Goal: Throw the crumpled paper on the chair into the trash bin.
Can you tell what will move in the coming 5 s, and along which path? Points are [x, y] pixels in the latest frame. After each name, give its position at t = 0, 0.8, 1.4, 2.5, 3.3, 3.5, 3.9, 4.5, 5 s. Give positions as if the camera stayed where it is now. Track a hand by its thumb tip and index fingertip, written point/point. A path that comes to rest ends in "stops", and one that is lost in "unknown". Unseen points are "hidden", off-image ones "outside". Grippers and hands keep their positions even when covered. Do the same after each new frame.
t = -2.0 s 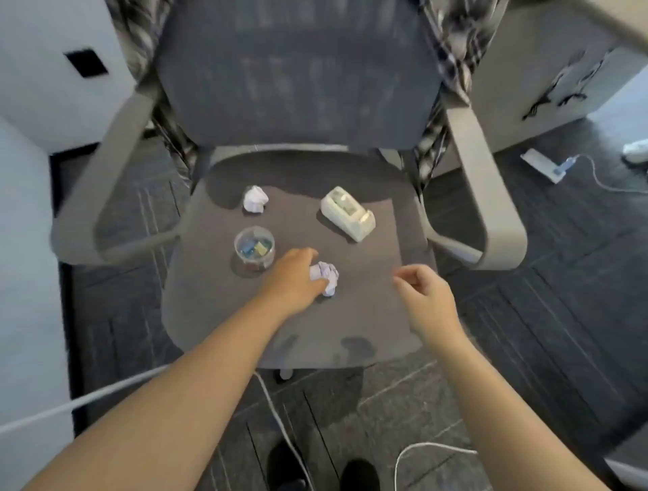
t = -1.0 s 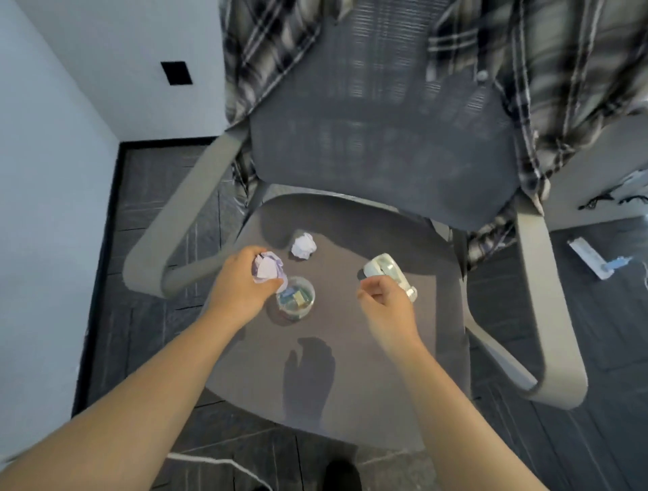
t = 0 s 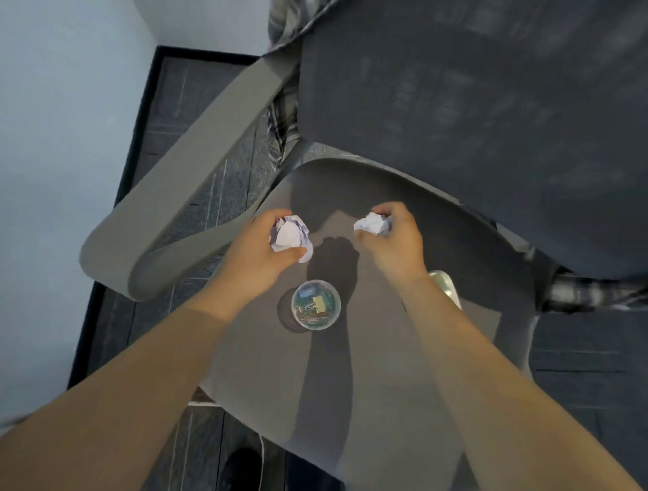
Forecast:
crumpled paper ball: [292, 236] hidden hidden outside hidden hidden hidden hidden hidden
crumpled paper ball: [373, 225] hidden hidden outside hidden hidden hidden hidden hidden

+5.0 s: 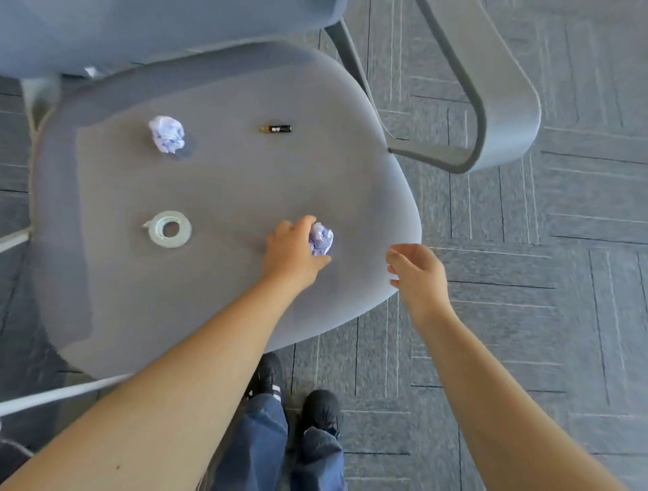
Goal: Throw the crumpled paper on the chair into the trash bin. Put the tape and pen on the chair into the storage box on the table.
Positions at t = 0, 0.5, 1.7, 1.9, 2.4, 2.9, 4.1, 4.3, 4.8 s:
crumpled paper ball: [319, 239] [146, 166] outside outside hidden outside outside hidden hidden
crumpled paper ball: [167, 134] [167, 134] outside outside hidden outside outside hidden hidden
left hand: [327, 258]/[323, 232] [175, 177]/[151, 170] outside outside unknown
right hand: [386, 250]/[386, 247] [270, 169]/[274, 165] outside outside unknown

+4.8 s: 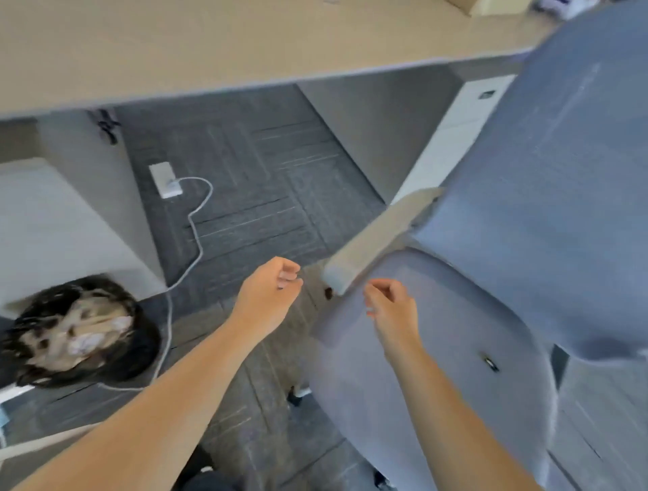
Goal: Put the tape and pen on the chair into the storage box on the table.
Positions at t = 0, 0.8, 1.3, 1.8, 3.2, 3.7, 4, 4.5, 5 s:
small roll of clear tape: hidden [400, 348] [442, 339] [443, 307] hidden hidden hidden outside outside
small black and gold battery: [490, 362] [490, 362] [490, 362] [487, 318] hidden hidden outside outside outside
left hand: [300, 273]/[301, 265] [402, 361]/[406, 330] [451, 348]/[445, 325] [456, 319]/[444, 301] unknown
right hand: [362, 286]/[362, 285] [453, 371]/[452, 369] [487, 366]/[496, 356] [484, 317]/[481, 318] unknown

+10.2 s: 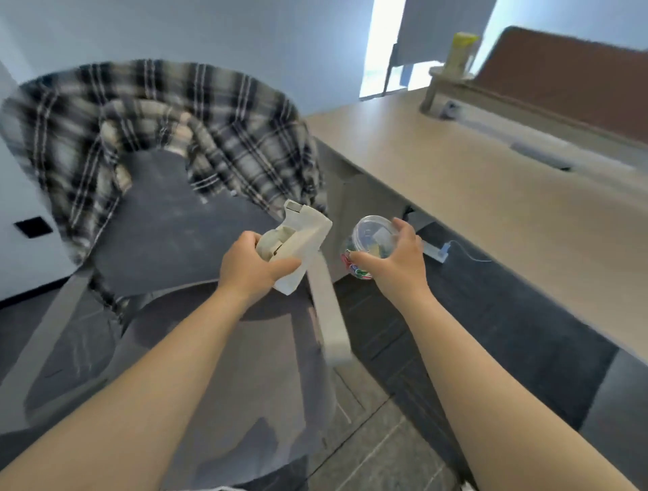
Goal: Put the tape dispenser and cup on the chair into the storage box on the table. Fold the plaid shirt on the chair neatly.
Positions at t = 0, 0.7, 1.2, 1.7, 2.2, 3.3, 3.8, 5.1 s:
clear plastic cup of clips: [371, 244] outside outside outside outside outside hidden hidden
white tape dispenser: [296, 243] outside outside outside outside outside outside hidden
left hand: [297, 257]/[274, 248] outside outside outside outside outside outside unknown
right hand: [349, 251]/[389, 214] outside outside outside outside outside outside outside

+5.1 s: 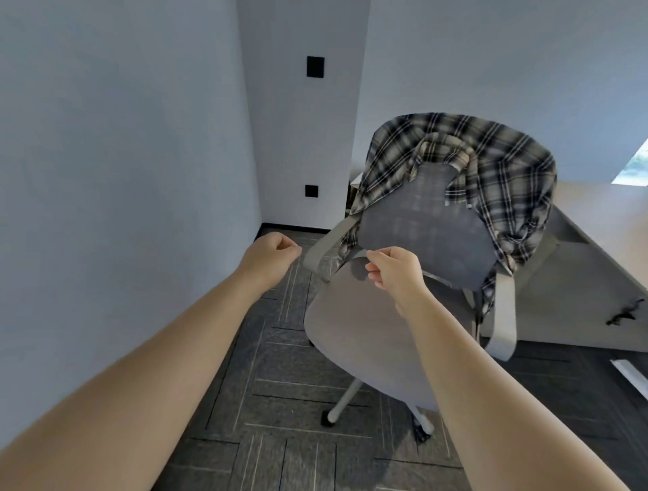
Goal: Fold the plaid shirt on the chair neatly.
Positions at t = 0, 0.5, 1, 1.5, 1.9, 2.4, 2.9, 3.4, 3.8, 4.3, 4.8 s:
gray office chair: [415, 283] [415, 283] [421, 292] [422, 304] [412, 294] [398, 276] [384, 281] [376, 277] [383, 290] [394, 294] [435, 315]
plaid shirt: [471, 157] [471, 157] [471, 157] [422, 206] [388, 206] [376, 195] [362, 260] [382, 278] [392, 296] [405, 297] [447, 318]
left hand: [297, 244]/[301, 250] [304, 214]/[306, 215] [308, 221]/[309, 224] [313, 220]/[313, 222] [300, 234]/[302, 236] [280, 214]/[281, 217] [297, 142]/[299, 146] [323, 145]/[329, 135] [352, 163]/[363, 140] [367, 167]/[365, 163] [427, 191]/[417, 173]
right hand: [370, 253]/[365, 269] [347, 221]/[347, 225] [339, 231]/[346, 235] [339, 235]/[340, 243] [328, 252]/[326, 256] [325, 213]/[337, 215] [331, 143]/[348, 148] [342, 181]/[350, 175] [355, 176]/[374, 182] [389, 189]/[418, 193] [438, 206]/[468, 216]

